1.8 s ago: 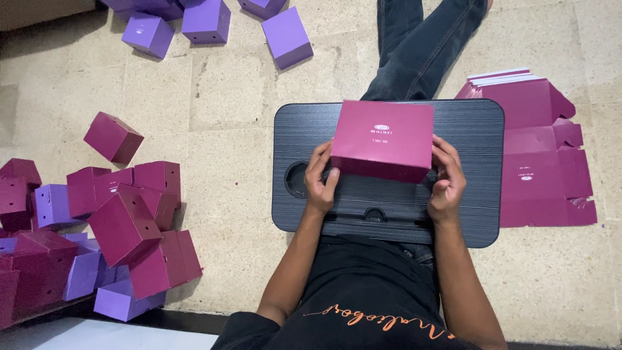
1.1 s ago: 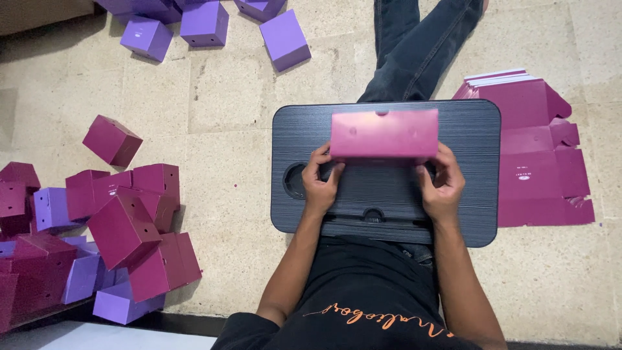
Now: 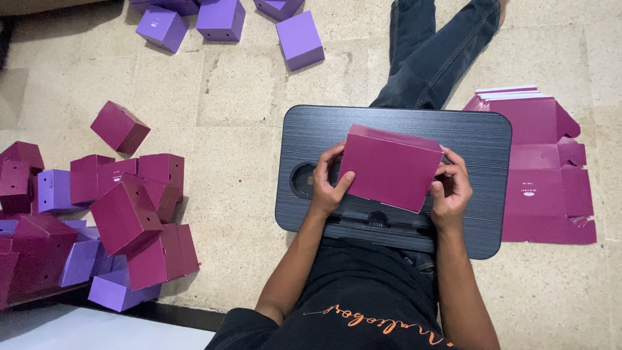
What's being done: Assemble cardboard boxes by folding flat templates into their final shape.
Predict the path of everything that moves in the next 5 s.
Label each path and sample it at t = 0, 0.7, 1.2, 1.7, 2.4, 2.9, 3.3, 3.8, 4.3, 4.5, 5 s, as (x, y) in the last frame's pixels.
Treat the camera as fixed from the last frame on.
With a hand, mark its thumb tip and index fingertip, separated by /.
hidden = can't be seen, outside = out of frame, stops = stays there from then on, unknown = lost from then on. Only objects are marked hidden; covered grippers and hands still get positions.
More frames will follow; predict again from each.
assembled maroon cardboard box: (391, 168) (390, 167) (330, 178) (147, 187) (50, 241) (65, 236) (83, 225) (175, 209) stops
left hand: (355, 173)/(343, 147) (351, 168)/(344, 146) (328, 174)/(312, 134) (216, 171)/(199, 155) (72, 248)/(72, 267) (84, 245)/(86, 264) (101, 243)/(87, 268) (247, 180)/(224, 174) (289, 173)/(273, 160) (293, 173)/(278, 159) (294, 172)/(280, 158)
right hand: (436, 182)/(435, 176) (432, 185)/(434, 172) (414, 198)/(408, 162) (394, 205)/(394, 178) (396, 202)/(392, 179) (394, 199)/(392, 180) (402, 201)/(396, 183) (458, 202)/(458, 186) (495, 206)/(506, 190) (483, 208)/(493, 191) (487, 208)/(491, 188)

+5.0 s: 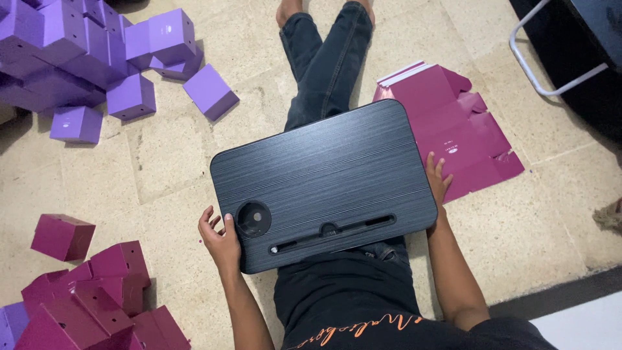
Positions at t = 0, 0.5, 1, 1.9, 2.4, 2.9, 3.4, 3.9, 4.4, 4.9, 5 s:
maroon box template with grey inside: (453, 133) (453, 133) (453, 133) (453, 133) (453, 133) (453, 133) (446, 129) (443, 122) (473, 116) (382, 158) (368, 173)
left hand: (229, 217)/(211, 209) (232, 215)/(213, 206) (229, 215)/(214, 208) (226, 217)/(210, 210) (228, 217)/(209, 209) (229, 217)/(209, 210) (229, 217)/(208, 210) (227, 218)/(207, 211) (221, 220)/(207, 211) (260, 222)/(206, 201) (279, 224)/(218, 199)
right hand: (420, 178)/(416, 159) (421, 177)/(422, 154) (409, 173)/(431, 153) (427, 162)/(436, 154) (429, 169)/(431, 151) (429, 168)/(426, 154) (427, 168)/(424, 157) (443, 154)/(448, 146) (507, 122)/(516, 114) (436, 145)/(445, 141) (409, 154)/(417, 144)

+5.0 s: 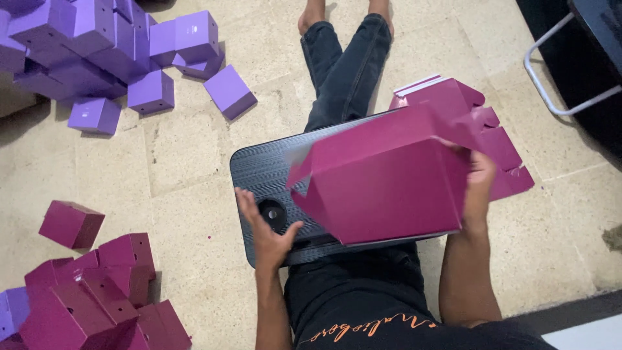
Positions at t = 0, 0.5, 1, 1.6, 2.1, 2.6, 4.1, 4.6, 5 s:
maroon box template with grey inside: (389, 177) (340, 202) (317, 197) (328, 188) (336, 179) (339, 178) (340, 175) (337, 169) (330, 171)
left hand: (301, 219)/(246, 190) (277, 210)/(275, 196) (250, 210)/(228, 201) (298, 215)/(278, 189) (330, 233)/(318, 200) (379, 274)/(362, 214) (401, 247)/(392, 198) (401, 220)/(394, 175) (363, 201)/(366, 165)
right hand: (439, 157)/(446, 148) (398, 163)/(388, 155) (428, 169)/(399, 147) (407, 163)/(401, 150) (424, 160)/(417, 143) (435, 166)/(438, 143) (426, 167)/(438, 144) (421, 167)/(442, 148) (387, 166)/(429, 145)

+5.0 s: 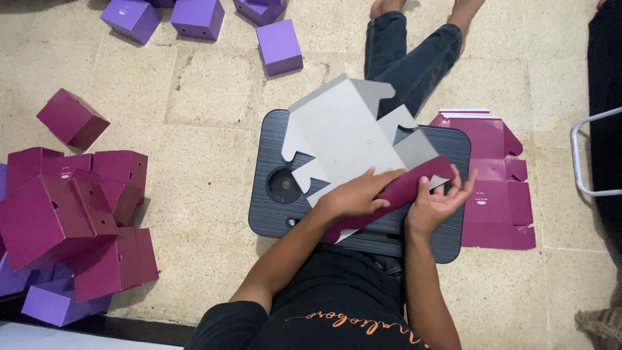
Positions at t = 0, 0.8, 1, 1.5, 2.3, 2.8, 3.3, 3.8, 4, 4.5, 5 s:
maroon box template with grey inside: (364, 163) (368, 156) (366, 155) (370, 155) (372, 153) (368, 153) (368, 152) (372, 146) (371, 148) (370, 153) (369, 153)
left hand: (390, 204)/(407, 171) (377, 214)/(389, 185) (377, 210)/(389, 183) (373, 218)/(386, 186) (382, 214)/(394, 179) (382, 214)/(393, 184) (390, 212)/(396, 181) (393, 204)/(397, 172) (395, 214)/(396, 176) (385, 216)/(394, 183) (385, 214)/(395, 181)
right hand: (422, 179)/(475, 174) (406, 179)/(452, 165) (385, 194)/(428, 165) (375, 211)/(404, 171) (388, 198)/(416, 168) (413, 176)/(449, 152) (422, 167)/(453, 148) (402, 176)/(450, 149) (413, 170)/(452, 148) (431, 170)/(455, 151) (398, 195)/(449, 151)

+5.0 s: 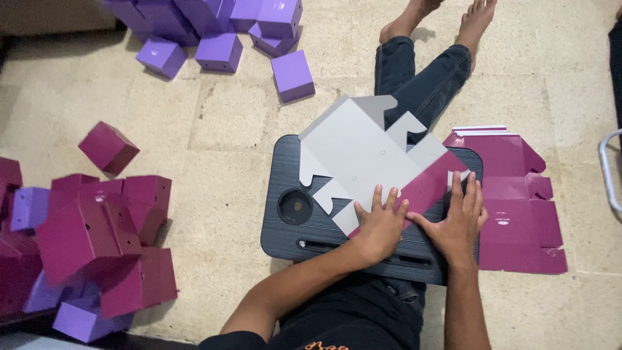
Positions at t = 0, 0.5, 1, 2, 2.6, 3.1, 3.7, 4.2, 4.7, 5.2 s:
maroon box template with grey inside: (377, 175) (375, 176) (376, 178) (378, 175) (391, 168) (390, 169) (403, 176) (400, 179) (402, 176) (416, 180)
left hand: (396, 236)/(405, 202) (388, 245)/(416, 214) (398, 249)/(421, 223) (400, 246)/(419, 220) (401, 235)/(423, 206) (386, 204)/(412, 175) (377, 195)/(385, 170) (394, 210)/(382, 170) (400, 220)/(384, 164) (403, 226)/(397, 168)
right hand: (408, 217)/(458, 172) (426, 194)/(460, 171) (441, 183)/(466, 169) (449, 175)/(468, 164) (478, 178)/(493, 161) (471, 174)/(487, 163) (443, 178)/(463, 165) (402, 218)/(410, 186) (397, 224)/(403, 196) (412, 219)/(420, 193)

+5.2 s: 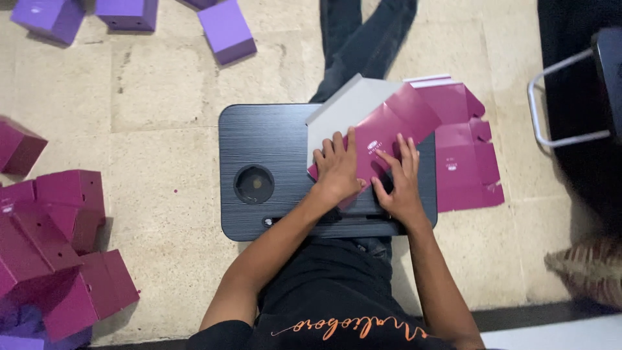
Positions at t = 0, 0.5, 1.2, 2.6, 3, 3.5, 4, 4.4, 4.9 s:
left hand: (363, 186)/(350, 129) (359, 184)/(346, 129) (361, 182)/(345, 127) (368, 187)/(350, 133) (361, 176)/(341, 134) (361, 177)/(342, 136) (359, 179)/(341, 136) (357, 178)/(340, 136) (355, 168)/(344, 139)
right hand: (371, 178)/(376, 151) (383, 161)/(392, 135) (393, 144)/(438, 107) (396, 137)/(420, 124) (394, 136)/(427, 112) (407, 129)/(422, 119) (413, 128)/(418, 123) (412, 129)/(420, 125) (423, 132)/(425, 123)

